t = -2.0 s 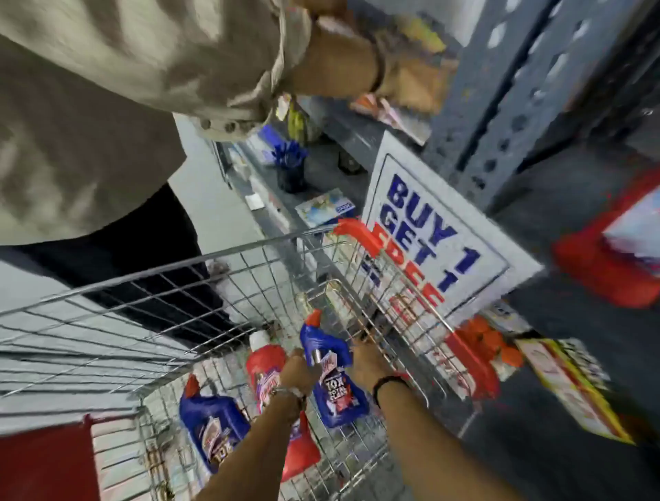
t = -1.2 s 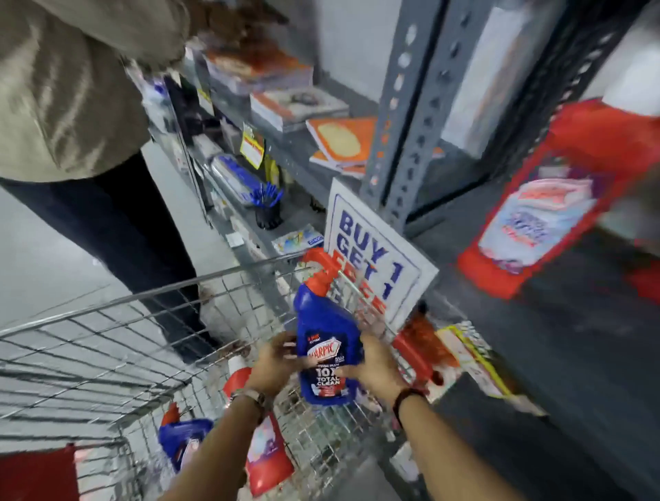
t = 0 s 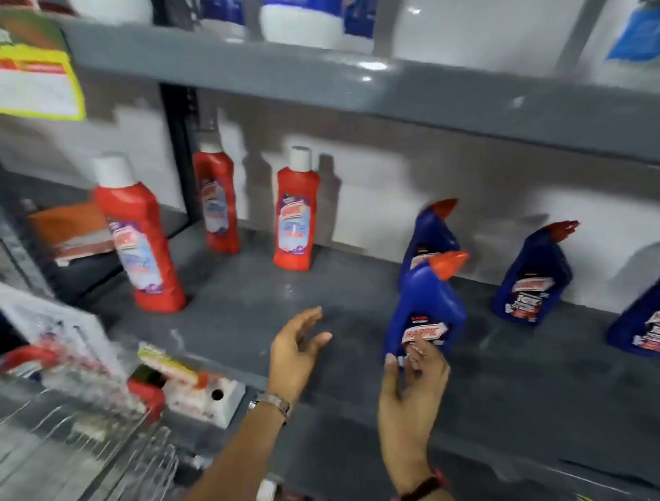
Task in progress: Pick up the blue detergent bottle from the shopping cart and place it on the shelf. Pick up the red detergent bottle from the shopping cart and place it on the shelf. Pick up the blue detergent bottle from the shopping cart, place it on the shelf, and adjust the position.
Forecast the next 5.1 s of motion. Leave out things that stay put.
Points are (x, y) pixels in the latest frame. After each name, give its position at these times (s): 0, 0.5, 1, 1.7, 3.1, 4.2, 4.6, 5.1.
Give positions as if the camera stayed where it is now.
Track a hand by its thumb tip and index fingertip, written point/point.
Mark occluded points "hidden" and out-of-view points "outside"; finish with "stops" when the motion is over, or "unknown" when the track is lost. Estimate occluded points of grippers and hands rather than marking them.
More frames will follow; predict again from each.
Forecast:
blue Harpic detergent bottle: (426, 313) hidden hidden (400, 320) stops
red Harpic bottle with white cap: hidden outside outside (120, 336) hidden (275, 291) stops
blue Harpic detergent bottle: outside outside outside hidden outside (80, 390) (516, 343) (553, 343)
left hand: (325, 340)/(321, 312) outside outside (68, 376)/(58, 336) outside (67, 441)/(53, 406) (513, 394)/(494, 335) (557, 380)/(530, 333)
right hand: (386, 356)/(408, 333) (9, 498)/(16, 484) outside (112, 376)/(124, 338) outside (115, 443)/(126, 391) (514, 412)/(538, 366) (550, 396)/(572, 357)

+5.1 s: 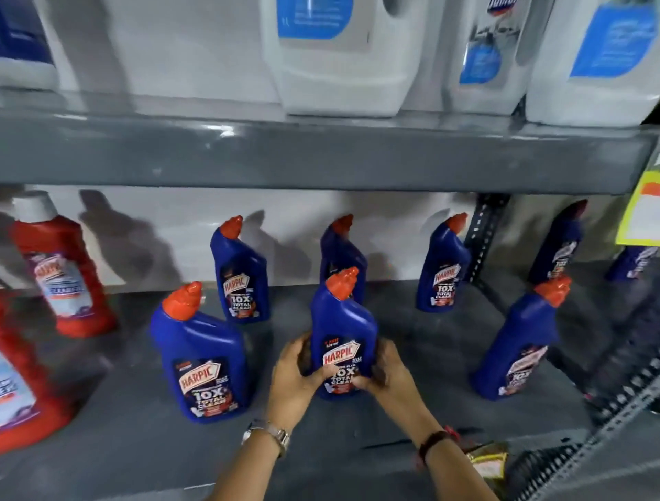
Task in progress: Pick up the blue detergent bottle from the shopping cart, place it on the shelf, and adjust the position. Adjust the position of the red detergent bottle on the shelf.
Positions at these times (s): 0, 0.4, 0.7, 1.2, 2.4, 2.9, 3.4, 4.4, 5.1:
blue Harpic detergent bottle: (201, 358) (201, 358) (201, 358) (201, 358) (230, 361) (224, 367) (225, 366) stops
red Harpic bottle with white cap: (19, 382) (19, 382) (19, 382) (19, 382) (19, 382) (19, 382) (19, 382) outside outside
blue Harpic detergent bottle: (343, 336) (343, 340) (361, 351) (362, 351) (379, 362) stops
left hand: (343, 374)/(322, 333) (344, 399)/(330, 369) (359, 412)/(343, 382) (355, 409)/(340, 383) (229, 422)/(219, 384) (216, 434)/(205, 395) (217, 429)/(207, 389) outside outside
right hand: (355, 386)/(363, 343) (356, 397)/(362, 367) (373, 412)/(379, 375) (376, 408)/(381, 379) (241, 422)/(252, 377) (236, 429)/(255, 390) (237, 432)/(257, 389) outside/(21, 409) outside/(21, 415)

